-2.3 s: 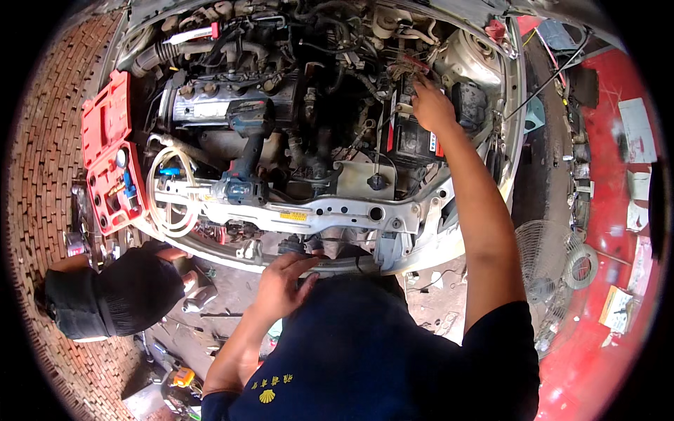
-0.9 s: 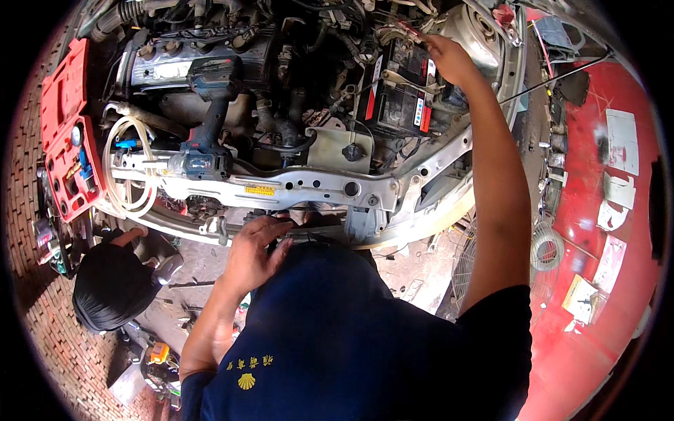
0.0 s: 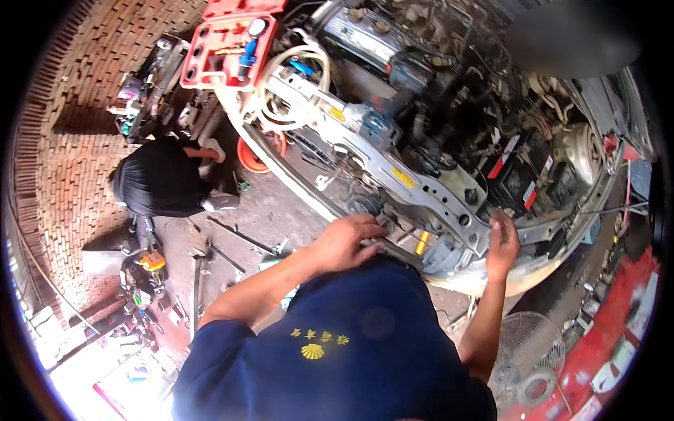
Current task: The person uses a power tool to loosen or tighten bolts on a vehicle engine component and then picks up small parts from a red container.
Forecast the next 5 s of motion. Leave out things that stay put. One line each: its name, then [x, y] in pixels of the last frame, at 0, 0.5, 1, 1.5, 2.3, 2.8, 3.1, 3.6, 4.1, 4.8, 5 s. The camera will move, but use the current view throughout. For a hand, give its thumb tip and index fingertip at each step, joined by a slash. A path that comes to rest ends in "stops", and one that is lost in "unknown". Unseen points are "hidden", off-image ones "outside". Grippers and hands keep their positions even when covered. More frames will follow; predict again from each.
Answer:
blue cordless impact wrench with socket: [394, 103] [394, 103] [394, 103] [394, 103] [400, 97] [459, 202] [424, 220] [473, 119] [486, 108] [486, 116] [484, 117]
left hand: [377, 248]/[386, 236] [344, 191]/[343, 165] [350, 192]/[353, 180] [392, 203]/[394, 191] [329, 96]/[325, 90] [464, 155]/[480, 102] [462, 199]/[494, 162] [448, 182]/[458, 146] [498, 106]/[493, 107] [498, 112]/[496, 113] [494, 111]/[491, 111]
right hand: [497, 224]/[497, 215] [437, 179]/[444, 149] [471, 202]/[480, 185] [492, 208]/[498, 198] [400, 105]/[366, 89] [441, 133]/[437, 107] [401, 202]/[430, 162] [455, 126]/[539, 128] [548, 153]/[559, 147] [540, 143]/[542, 134] [537, 143]/[538, 136]

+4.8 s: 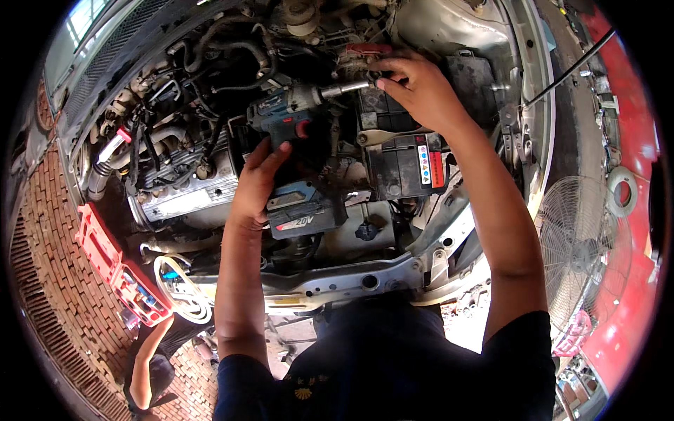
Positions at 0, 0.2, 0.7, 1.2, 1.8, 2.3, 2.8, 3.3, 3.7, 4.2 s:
blue cordless impact wrench with socket: [289, 155] [291, 155] [290, 156] [293, 164] [295, 162] [288, 157] [293, 160] [297, 160] [310, 159] [331, 151]
left hand: [287, 144]/[294, 134] [284, 144]/[290, 136] [284, 143]/[291, 136] [292, 151]/[296, 143] [279, 135]/[307, 137] [279, 121]/[312, 135] [285, 121]/[311, 136] [289, 120]/[313, 137] [299, 116]/[328, 128] [324, 122]/[345, 124]
right hand: [382, 81]/[375, 64] [380, 84]/[374, 70] [377, 87]/[373, 69] [379, 87]/[376, 69] [396, 77]/[379, 68] [393, 79]/[380, 71] [401, 71]/[386, 62] [397, 67]/[390, 60] [400, 68]/[411, 46] [443, 57]/[440, 39]

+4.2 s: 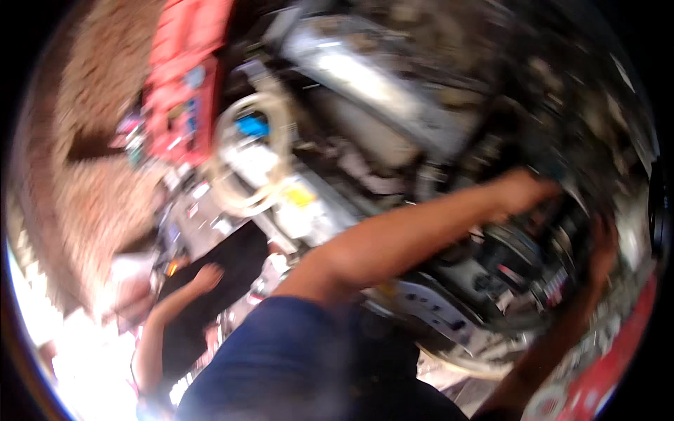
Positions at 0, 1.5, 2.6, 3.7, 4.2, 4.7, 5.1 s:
blue cordless impact wrench with socket: [530, 208] [521, 194] [529, 199] [503, 199] [517, 130] [521, 136] [522, 129]
left hand: [553, 191]/[550, 202] [547, 175]/[545, 191] [556, 170]/[558, 178] [536, 166]/[535, 171] [540, 126]/[544, 132] [539, 121]/[544, 128] [541, 112]/[546, 126]
right hand: [598, 220]/[604, 207] [581, 212]/[579, 212] [542, 192]/[547, 160] [401, 387]/[410, 387] [297, 350]/[302, 351] [303, 350]/[312, 356] [310, 348]/[315, 352]

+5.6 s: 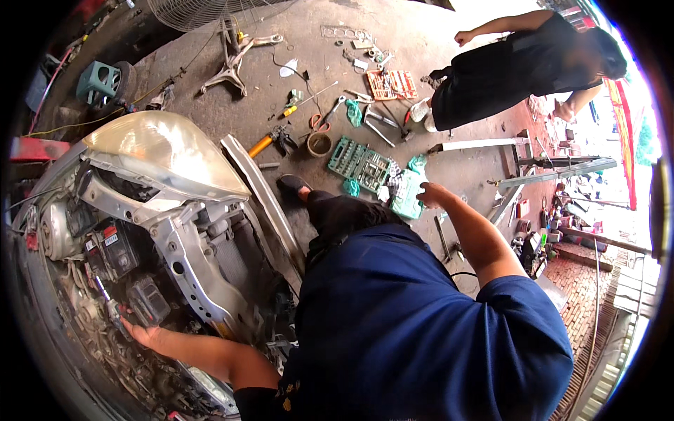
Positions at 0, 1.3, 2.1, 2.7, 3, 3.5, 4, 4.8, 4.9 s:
blue cordless impact wrench with socket: [128, 306] [140, 312] [139, 310] [134, 311] [135, 323] [144, 306] stops
right hand: [417, 198]/[420, 188] [362, 160]/[360, 145] [168, 284]/[168, 274] [207, 263]/[195, 253] [201, 301]/[181, 292] [162, 279]/[159, 273] [163, 276]/[164, 266] [163, 269]/[163, 265] [163, 269]/[163, 264]

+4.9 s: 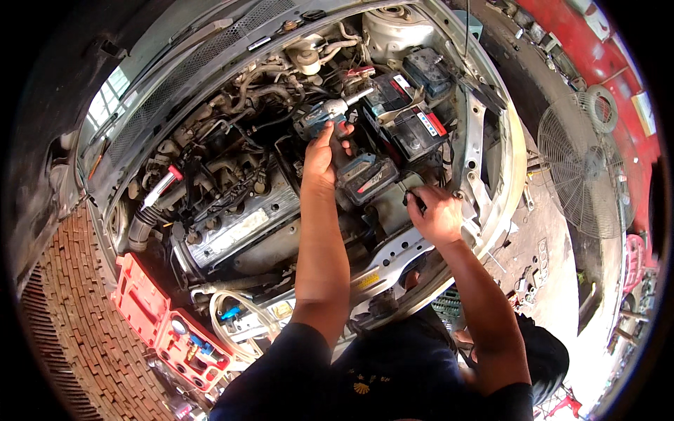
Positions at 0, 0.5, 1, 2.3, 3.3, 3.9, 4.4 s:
blue cordless impact wrench with socket: [338, 148] [339, 149] [338, 151] [339, 151] [341, 151] [345, 152] [352, 150]
right hand: [413, 197]/[418, 196] [409, 200]/[415, 199] [409, 207]/[414, 204] [406, 207]/[412, 207] [387, 100]/[373, 88] [392, 99]/[375, 83] [382, 81]/[384, 72]

